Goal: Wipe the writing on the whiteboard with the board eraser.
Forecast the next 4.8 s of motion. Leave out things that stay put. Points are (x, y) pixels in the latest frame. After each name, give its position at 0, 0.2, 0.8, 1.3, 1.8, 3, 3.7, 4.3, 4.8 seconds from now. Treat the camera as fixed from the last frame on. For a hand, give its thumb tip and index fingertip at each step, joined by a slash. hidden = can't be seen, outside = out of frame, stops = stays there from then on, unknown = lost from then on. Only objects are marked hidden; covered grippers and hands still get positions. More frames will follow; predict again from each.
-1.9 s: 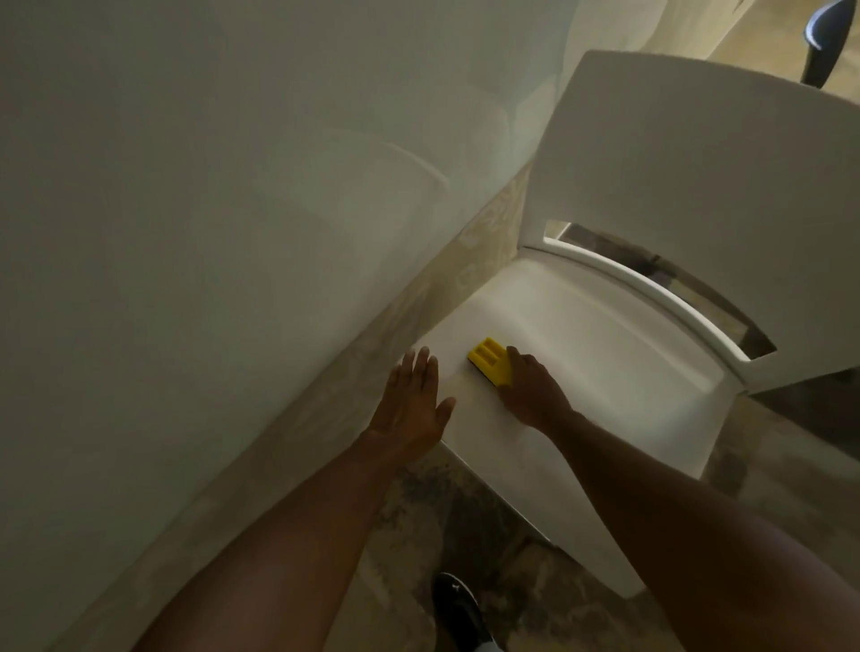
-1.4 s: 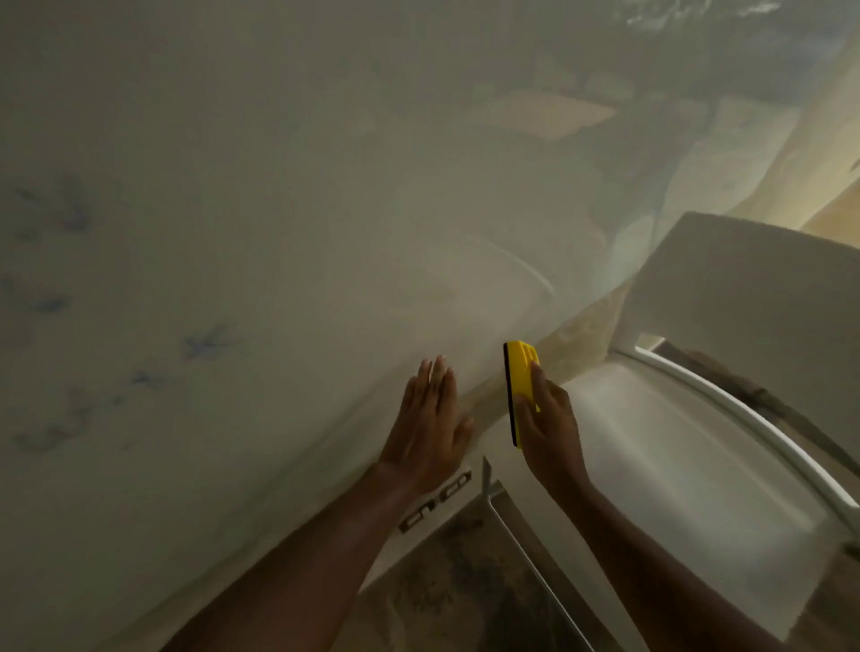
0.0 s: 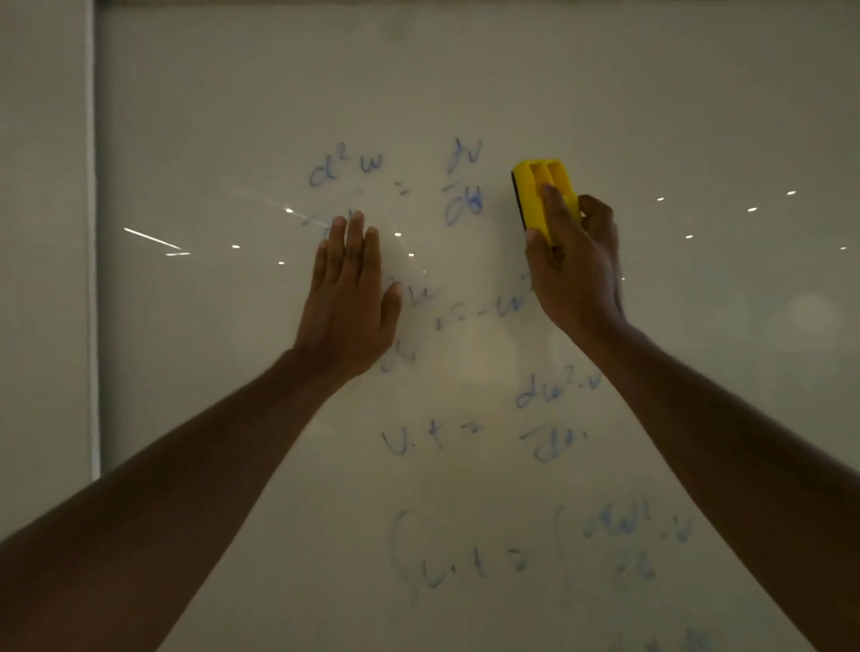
yellow board eraser: (548, 210) (508, 178) (343, 190) (305, 198) (458, 149) (468, 218) (530, 296) (605, 301) (646, 344)
left hand: (393, 286)/(364, 233) (343, 272)/(310, 223) (278, 284)/(255, 246) (269, 289)/(243, 255) (269, 292)/(246, 254) (309, 304)/(304, 260) (392, 286)/(386, 243) (404, 283)/(392, 244) (343, 352)/(329, 308)
right hand: (534, 236)/(554, 183) (500, 207)/(507, 157) (359, 223)/(327, 182) (317, 221)/(291, 186) (454, 184)/(449, 131) (472, 252)/(459, 209) (539, 335)/(522, 288) (609, 343)/(600, 296) (631, 378)/(643, 338)

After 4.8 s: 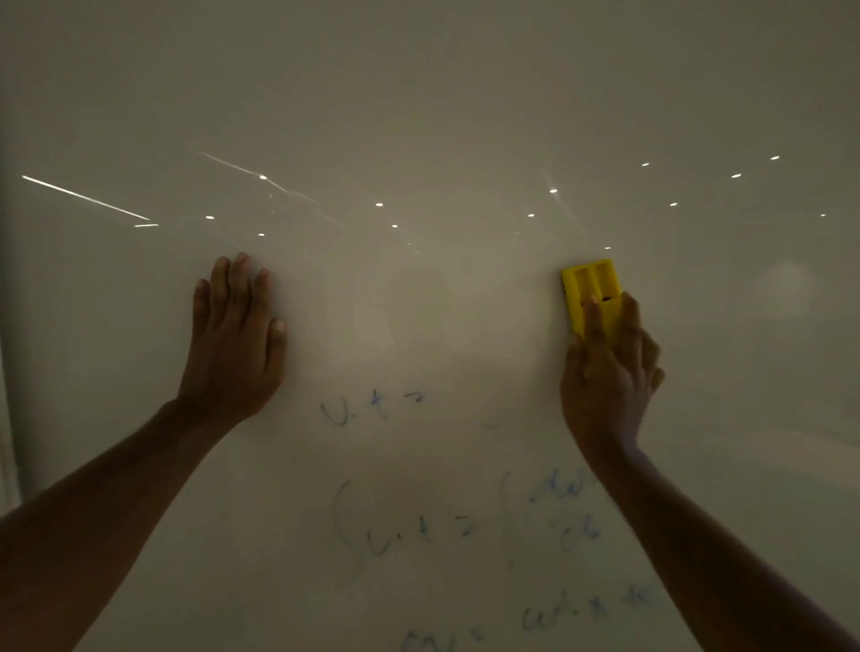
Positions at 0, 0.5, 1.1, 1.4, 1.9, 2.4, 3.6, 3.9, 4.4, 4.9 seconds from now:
yellow board eraser: (595, 307) (396, 326) (377, 343) (338, 563) (488, 400) (559, 454) (597, 565) (541, 489) (545, 437) outside
left hand: (275, 320)/(259, 273) (268, 332)/(255, 286) (264, 341)/(253, 296) (271, 360)/(259, 314) (318, 379)/(309, 333) (392, 382)/(383, 335) (449, 390)/(438, 343) (422, 393)/(408, 345) (378, 409)/(366, 358) (381, 457)/(368, 407)
right hand: (579, 343)/(592, 300) (403, 371)/(383, 327) (391, 388)/(365, 350) (364, 585)/(325, 575) (501, 440)/(484, 402) (583, 479)/(552, 452) (631, 579)/(589, 567) (564, 526)/(538, 494) (558, 477)/(542, 439) outside

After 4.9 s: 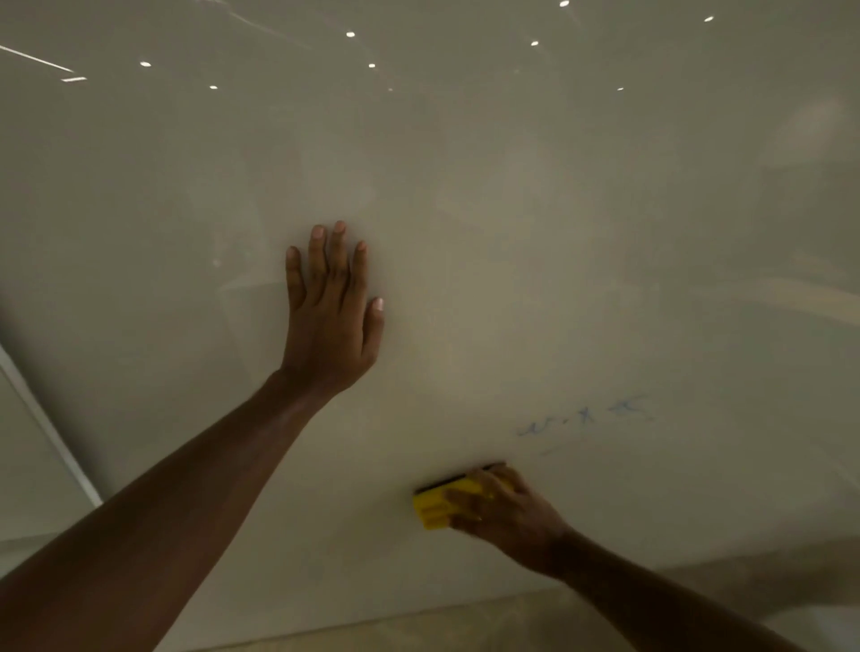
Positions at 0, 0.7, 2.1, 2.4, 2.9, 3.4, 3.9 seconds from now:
yellow board eraser: (457, 499) (551, 456) (496, 430) (682, 167) (517, 176) (391, 119) (299, 76)
left hand: (375, 291)/(355, 238) (412, 280)/(390, 225) (411, 208)/(384, 150) (388, 190)/(360, 130) (342, 147)/(303, 80) (280, 132)/(236, 59) (222, 133)/(148, 56)
right hand: (472, 511)/(449, 509) (580, 465)/(540, 454) (523, 450)/(490, 444) (665, 226)/(681, 166) (544, 222)/(506, 185) (437, 164)/(378, 120) (351, 122)/(286, 75)

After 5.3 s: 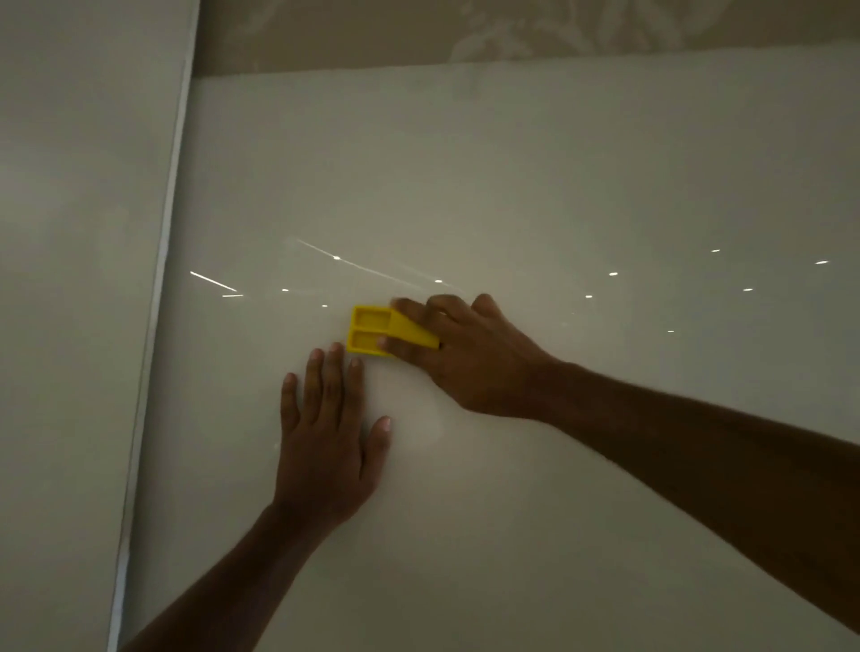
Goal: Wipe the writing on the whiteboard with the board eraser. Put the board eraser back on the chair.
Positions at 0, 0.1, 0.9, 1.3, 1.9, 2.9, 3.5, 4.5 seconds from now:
yellow board eraser: (394, 331) (440, 300) outside outside (545, 362) outside outside hidden
left hand: (380, 413)/(351, 357) (378, 414)/(349, 360) (481, 391)/(452, 337) (477, 392)/(452, 336) (452, 412)/(418, 359) (622, 643)/(588, 556) outside unknown
right hand: (423, 364)/(383, 336) (461, 332)/(432, 298) outside outside (581, 395)/(539, 363) outside outside unknown

